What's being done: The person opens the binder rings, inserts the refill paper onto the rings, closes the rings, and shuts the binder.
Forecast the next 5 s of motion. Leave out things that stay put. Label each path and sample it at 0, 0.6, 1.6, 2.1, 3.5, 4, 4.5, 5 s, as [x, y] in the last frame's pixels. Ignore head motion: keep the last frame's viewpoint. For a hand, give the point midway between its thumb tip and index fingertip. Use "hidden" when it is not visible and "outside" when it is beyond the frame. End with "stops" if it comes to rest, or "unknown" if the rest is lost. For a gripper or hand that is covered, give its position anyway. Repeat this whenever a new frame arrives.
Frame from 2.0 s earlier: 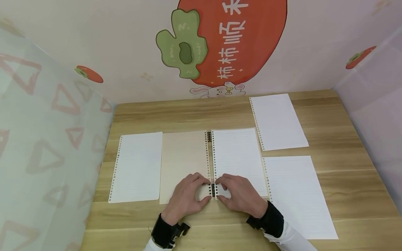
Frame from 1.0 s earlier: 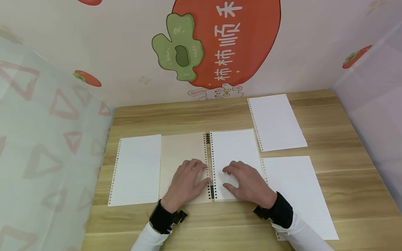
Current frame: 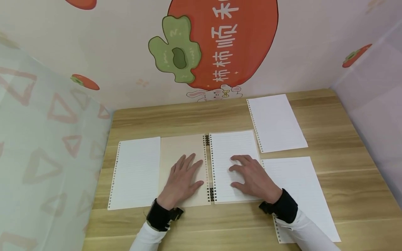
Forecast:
left hand: [198, 172] [212, 154] [245, 138] [257, 141] [260, 142] unknown
right hand: [228, 179] [238, 159] [265, 136] [276, 129] [295, 114] stops

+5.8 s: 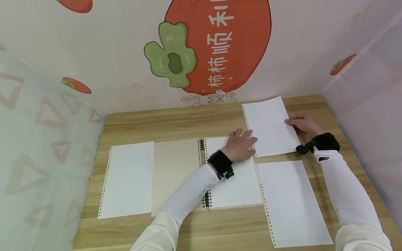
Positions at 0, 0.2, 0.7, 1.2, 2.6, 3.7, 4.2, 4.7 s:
white punched refill sheet: [271, 127] [272, 126] [276, 124] [277, 126] [262, 145] [249, 158] [242, 163] [234, 168]
left hand: [254, 145] [254, 144] [253, 128] [249, 123] [235, 133] [207, 144] [200, 149] [199, 151]

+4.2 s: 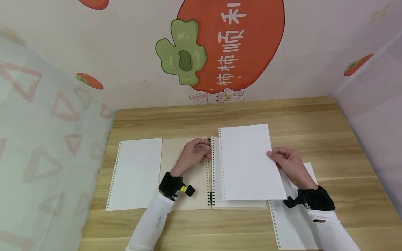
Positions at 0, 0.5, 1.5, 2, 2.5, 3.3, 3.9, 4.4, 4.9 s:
white punched refill sheet: [249, 162] [240, 167] [239, 170] [239, 170] [238, 170] stops
left hand: [207, 147] [205, 149] [214, 153] [213, 153] [212, 154] [211, 156] [210, 180] [213, 193] [212, 193]
right hand: [265, 154] [257, 159] [255, 161] stops

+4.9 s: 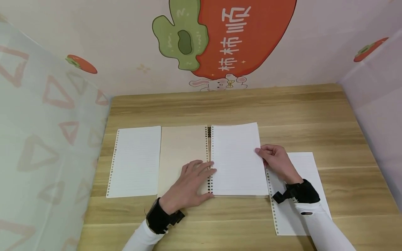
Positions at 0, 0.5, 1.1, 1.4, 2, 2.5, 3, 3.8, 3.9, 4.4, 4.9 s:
right hand: [254, 152] [254, 152] [255, 152] [254, 152] [249, 167] [251, 168] [250, 166] [257, 165] [258, 165] [259, 166] [261, 163]

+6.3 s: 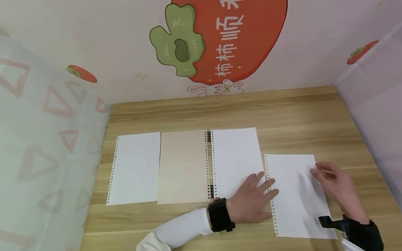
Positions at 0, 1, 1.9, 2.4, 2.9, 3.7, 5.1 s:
white punched refill sheet: [298, 195] [298, 195] [298, 191] [300, 189] [306, 182] [287, 169] [251, 159]
left hand: [273, 204] [274, 198] [274, 198] [276, 188] [273, 167] [259, 159] [221, 149]
right hand: [313, 168] [320, 170] [315, 186] [318, 187] [326, 182] [310, 167] [269, 153]

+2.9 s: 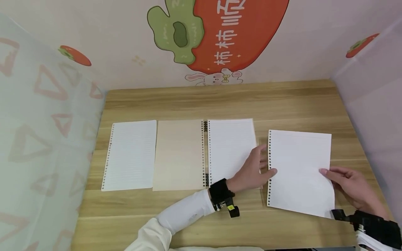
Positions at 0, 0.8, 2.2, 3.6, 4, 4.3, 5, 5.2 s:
white punched refill sheet: [300, 172] [282, 159] [247, 149] [236, 150] stops
left hand: [269, 158] [255, 150] [217, 140] [201, 137] [209, 135] [211, 136] [210, 145] [205, 152]
right hand: [319, 174] [304, 159] [265, 145] [251, 146] stops

